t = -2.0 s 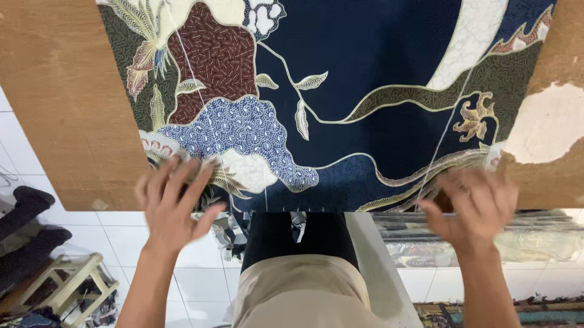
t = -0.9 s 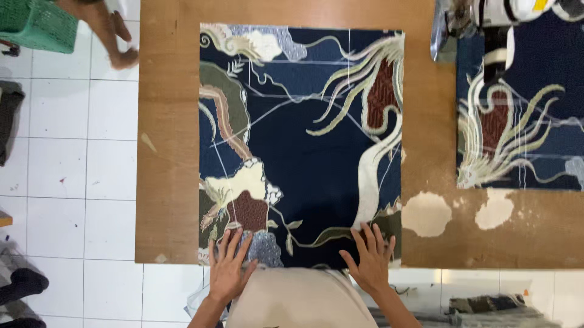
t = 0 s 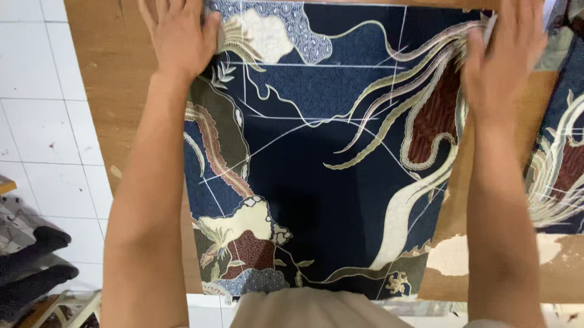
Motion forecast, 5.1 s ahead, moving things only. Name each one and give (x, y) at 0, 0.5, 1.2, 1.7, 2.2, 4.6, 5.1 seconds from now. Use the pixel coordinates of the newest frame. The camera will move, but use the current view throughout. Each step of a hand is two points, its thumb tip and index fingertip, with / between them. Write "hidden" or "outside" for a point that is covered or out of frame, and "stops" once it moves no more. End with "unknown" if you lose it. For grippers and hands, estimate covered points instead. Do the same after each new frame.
navy batik fabric stack: (319, 182) (315, 184) (247, 145) (299, 101) (301, 89) (295, 91) (295, 91)
left hand: (219, 15)/outside (256, 26)/(249, 6) (79, 162)/(66, 179) (342, 294)/(342, 286) (196, 220)/(170, 207) (133, 163)/(112, 153) (123, 164)/(127, 162)
right hand: (467, 46)/(497, 11) (396, 285)/(421, 284) (397, 95)/(412, 57) (295, 151)/(305, 109) (392, 238)/(416, 233) (525, 132)/(526, 136) (341, 8)/outside

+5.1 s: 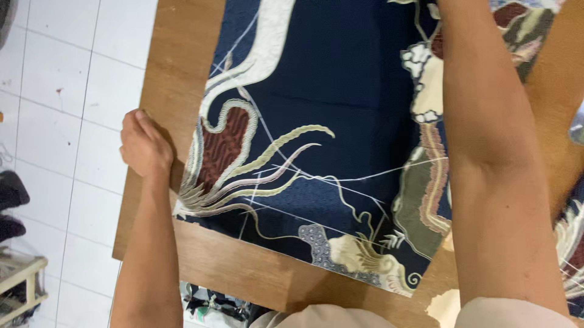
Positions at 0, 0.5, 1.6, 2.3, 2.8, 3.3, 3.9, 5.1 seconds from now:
navy batik fabric stack: (342, 96) (342, 96) (302, 224) (303, 223) (304, 219) (305, 220) (302, 216) (307, 219)
left hand: (140, 113)/(143, 113) (143, 115)/(147, 116) (204, 235)/(197, 231) (202, 232)/(202, 233) (197, 229)/(190, 228) (202, 235)/(201, 233) (198, 218)/(187, 218) (201, 232)/(199, 229)
right hand: (415, 27)/(433, 23) (321, 166)/(334, 149) (377, 299)/(380, 289) (402, 303)/(394, 296) (402, 306)/(398, 297) (396, 301)/(389, 298) (380, 296)/(384, 294) (381, 298)/(378, 292)

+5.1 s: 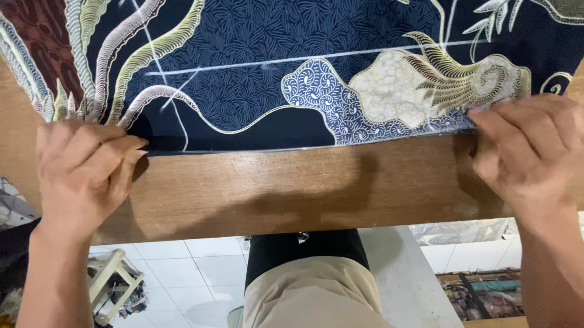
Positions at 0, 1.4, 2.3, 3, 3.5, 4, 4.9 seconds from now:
left hand: (141, 150)/(134, 146) (151, 137)/(122, 133) (168, 145)/(161, 146) (164, 141)/(159, 145) (161, 143)/(157, 147) (182, 144)/(168, 135) (140, 140)/(148, 136)
right hand: (483, 126)/(476, 117) (469, 116)/(480, 112) (478, 108)/(486, 118) (431, 137)/(452, 118) (402, 126)/(408, 125) (423, 110)/(434, 106) (529, 115)/(512, 101)

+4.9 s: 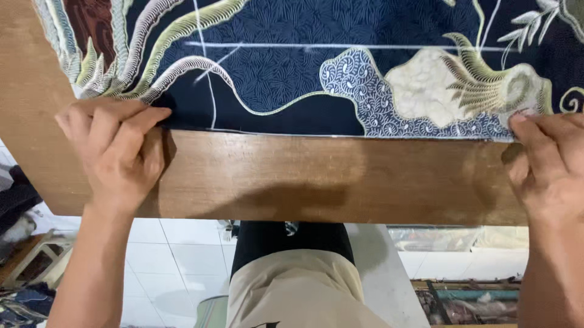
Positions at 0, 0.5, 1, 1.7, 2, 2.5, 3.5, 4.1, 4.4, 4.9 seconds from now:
navy batik fabric stack: (319, 46) (321, 38) (318, 32) (321, 11) outside outside stops
left hand: (151, 118)/(162, 115) (153, 132)/(145, 127) (147, 124)/(129, 118) (119, 123)/(121, 114) (127, 141)/(133, 124) (259, 37)/outside (156, 105)/(112, 50) (150, 90)/(82, 27) outside unknown
right hand: (518, 138)/(506, 124) (513, 132)/(501, 131) (484, 144)/(502, 132) (523, 149)/(529, 124) (503, 156)/(501, 136) (373, 16)/outside (465, 116)/(545, 83) (476, 103)/(550, 64) outside outside

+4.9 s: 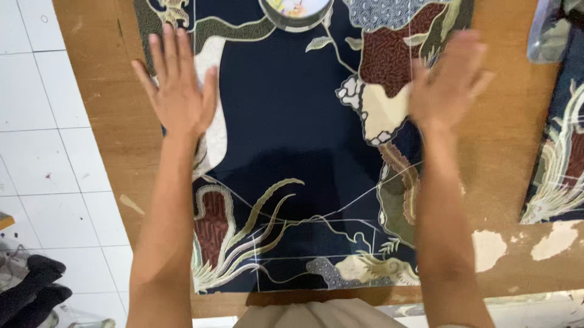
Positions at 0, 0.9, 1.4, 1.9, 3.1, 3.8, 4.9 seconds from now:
navy batik fabric stack: (306, 146) (306, 146) (306, 146) (301, 153) (294, 159) stops
left hand: (215, 67)/(184, 31) (260, 215)/(246, 189) (329, 204)/(332, 176) (351, 229)/(352, 204) (401, 217)/(392, 217) (407, 219)/(398, 220) (396, 211)/(392, 212)
right hand: (413, 61)/(458, 30) (377, 206)/(409, 187) (389, 247)/(418, 233) (386, 263)/(396, 266) (367, 287)/(377, 286) (368, 285)/(378, 284) (372, 281)/(386, 283)

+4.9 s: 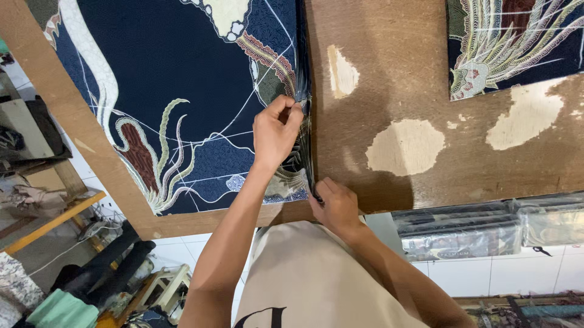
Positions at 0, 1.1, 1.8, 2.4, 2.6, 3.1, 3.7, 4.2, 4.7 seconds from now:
navy batik fabric stack: (187, 73) (186, 74) (181, 73) (172, 70) (176, 74) (164, 77) (179, 77) (188, 78) (188, 78)
left hand: (296, 106)/(297, 110) (301, 186)/(301, 174) (256, 199)/(248, 192) (240, 201)/(230, 195) (235, 206)/(222, 199) (248, 197)/(240, 190) (292, 197)/(290, 174) (261, 132)/(245, 101) (160, 164)/(138, 151)
right hand: (307, 194)/(320, 193) (281, 208)/(286, 184) (306, 217)/(299, 196) (308, 201)/(310, 169) (274, 133)/(276, 101) (291, 144)/(298, 111) (328, 226)/(328, 213) (291, 129)/(316, 85) (304, 141)/(322, 110)

